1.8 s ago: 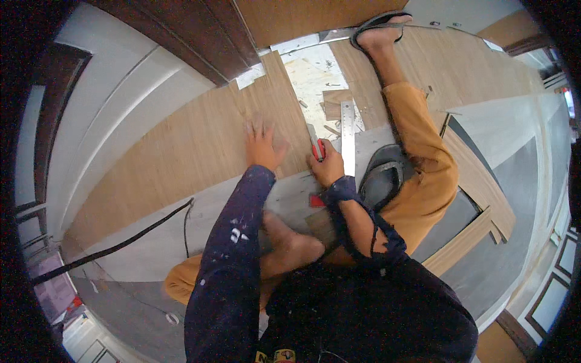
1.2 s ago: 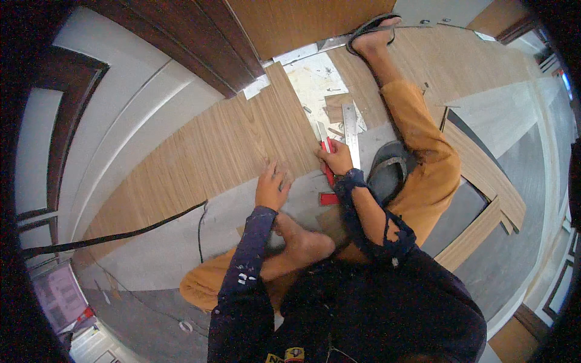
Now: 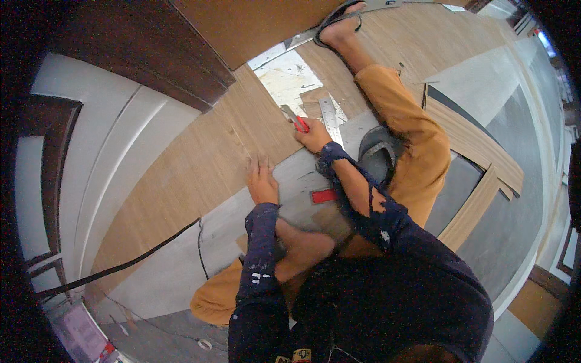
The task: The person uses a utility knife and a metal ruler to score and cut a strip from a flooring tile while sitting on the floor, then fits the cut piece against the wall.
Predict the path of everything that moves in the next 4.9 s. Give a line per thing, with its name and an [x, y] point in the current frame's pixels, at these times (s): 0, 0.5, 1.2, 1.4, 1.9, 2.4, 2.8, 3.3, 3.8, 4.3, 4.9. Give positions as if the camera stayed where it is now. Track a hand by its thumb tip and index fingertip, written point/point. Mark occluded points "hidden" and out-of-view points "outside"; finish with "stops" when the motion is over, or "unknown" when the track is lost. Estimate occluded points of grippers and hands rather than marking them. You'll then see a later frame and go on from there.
red utility knife: [299, 123] [302, 121] [307, 126] [309, 128] [306, 131] [306, 127] [306, 129] [299, 130] [301, 128] [303, 136] [301, 136]
left hand: [270, 172]/[266, 156] [271, 169]/[264, 154] [272, 176]/[269, 163] [274, 176]/[271, 166] [270, 179]/[268, 168] [271, 173]/[263, 162] [276, 174]/[262, 160] [271, 175]/[260, 159] [272, 171]/[252, 159] [276, 171]/[256, 157] [268, 173]/[256, 154]
right hand: [298, 132]/[298, 124] [299, 134]/[300, 126] [302, 137]/[297, 126] [302, 138]/[301, 135] [302, 142]/[304, 140] [302, 140]/[303, 136] [303, 141]/[304, 138] [301, 142]/[301, 136] [302, 142]/[297, 125] [305, 154]/[298, 124] [303, 147]/[302, 134]

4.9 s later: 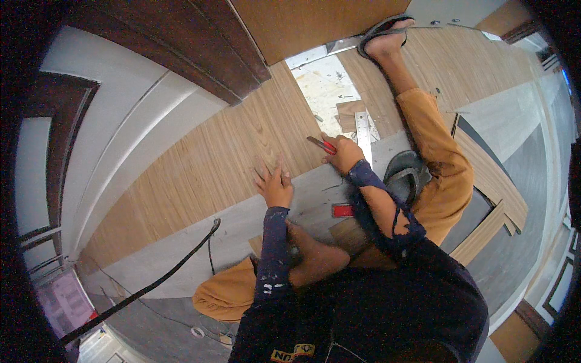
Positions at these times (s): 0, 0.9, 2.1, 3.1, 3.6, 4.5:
red utility knife: [327, 146] [333, 143] [323, 143] [334, 85] [307, 67] [306, 67]
left hand: [287, 178]/[278, 157] [284, 173]/[267, 155] [291, 176]/[267, 156] [304, 89]/[292, 77] stops
right hand: [328, 158]/[327, 144] [329, 158]/[324, 137] [324, 155]/[322, 137] [329, 89]/[334, 89] [304, 67]/[311, 62] [304, 69]/[310, 64]

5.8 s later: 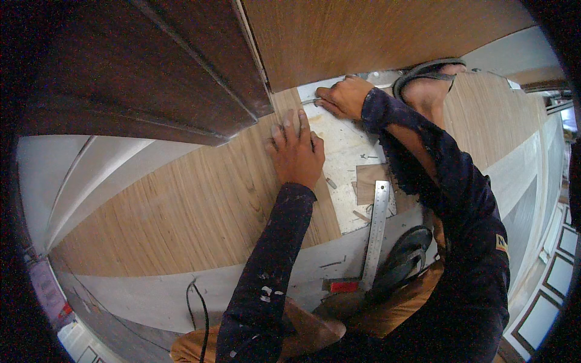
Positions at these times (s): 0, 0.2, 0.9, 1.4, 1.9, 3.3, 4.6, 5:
red utility knife: [320, 99] [322, 100] [318, 100] [318, 99] [318, 100] [346, 198] [346, 229] [351, 239]
notched wood-grain flooring tile: [291, 169] [291, 169] [291, 169] [291, 169] [291, 169] [286, 170] [303, 204] [303, 212]
left hand: [313, 137]/[301, 113] [314, 137]/[302, 113] [312, 136]/[301, 114] [313, 135]/[301, 113] [313, 135]/[301, 112] [304, 229]/[287, 210] [292, 143]/[280, 121] [286, 134]/[266, 117]
right hand: [320, 103]/[325, 96] [322, 104]/[328, 97] [319, 101]/[325, 95] [320, 102]/[326, 94] [319, 101]/[325, 93] [329, 207]/[342, 205] [336, 241]/[341, 236] [339, 252]/[344, 246]

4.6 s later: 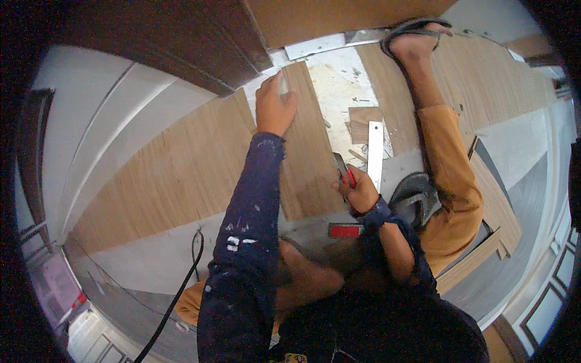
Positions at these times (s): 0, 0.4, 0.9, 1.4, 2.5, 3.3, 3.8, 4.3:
red utility knife: [347, 173] [351, 182] [340, 191] [339, 181] [282, 125] stops
notched wood-grain flooring tile: [304, 148] [301, 157] [286, 162] [277, 203] [276, 199] [274, 212] [274, 217] [271, 224]
left hand: [292, 91]/[281, 73] [286, 84]/[269, 73] [268, 87]/[260, 71] [246, 116]/[234, 88] [251, 106]/[242, 90] [256, 112]/[244, 92] [254, 111]/[244, 96] [250, 113]/[243, 101]
right hand: [337, 185]/[342, 181] [339, 194]/[344, 190] [335, 200]/[339, 193] [332, 191]/[329, 181] [283, 146]/[293, 131] [284, 148]/[290, 128] [285, 154]/[292, 136] [282, 154]/[290, 138]

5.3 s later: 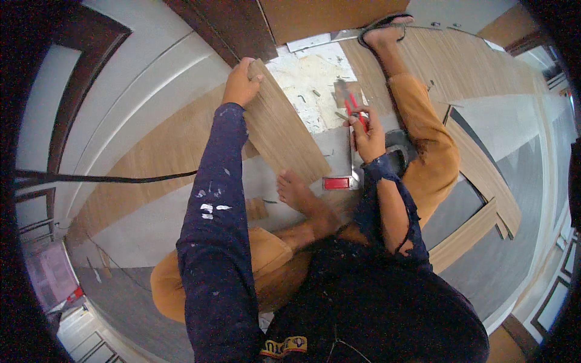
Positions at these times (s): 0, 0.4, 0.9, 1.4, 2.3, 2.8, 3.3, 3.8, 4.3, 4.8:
red utility knife: [357, 117] [351, 134] [335, 143] [287, 101] [297, 153] [314, 151] [288, 166] [312, 151] [302, 161] [305, 158]
notched wood-grain flooring tile: [281, 130] [285, 132] [291, 146] [282, 137] stops
metal square ruler with red handle: [354, 141] [352, 137] [329, 139] [290, 101] [281, 115] [291, 113] [272, 127] [279, 122] stops
left hand: [261, 76]/[253, 62] [262, 89]/[255, 67] [273, 108]/[269, 88] [254, 118]/[252, 114] [284, 169]/[281, 153] [296, 168]/[292, 152] [276, 179]/[271, 165] [288, 177]/[283, 161] stops
right hand: [352, 118]/[355, 112] [351, 148]/[366, 137] [336, 161]/[346, 148] [288, 115]/[301, 112] [302, 167]/[303, 151] [316, 160]/[317, 148] [296, 175]/[296, 164] [305, 168]/[310, 150] [306, 170]/[308, 157] [308, 169]/[309, 155]

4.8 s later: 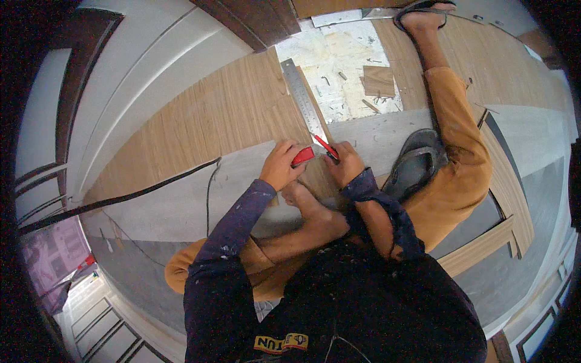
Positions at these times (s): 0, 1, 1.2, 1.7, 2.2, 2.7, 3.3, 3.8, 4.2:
red utility knife: [326, 146] [337, 133] [336, 133] [338, 140] [347, 116] [333, 144] [317, 156] stops
left hand: [303, 164]/[304, 147] [316, 152]/[315, 139] [323, 137]/[329, 131] [308, 123]/[303, 114] [318, 115]/[324, 112] [320, 148]/[329, 142] [303, 158]/[313, 149] [303, 157]/[318, 143] [301, 157]/[312, 143]
right hand: [328, 158]/[331, 143] [340, 147]/[346, 140] [340, 151]/[345, 142] [331, 151]/[340, 136] [341, 136]/[352, 125] [346, 165]/[342, 156] [322, 179]/[321, 177] [333, 179]/[330, 169] [332, 179]/[328, 169]

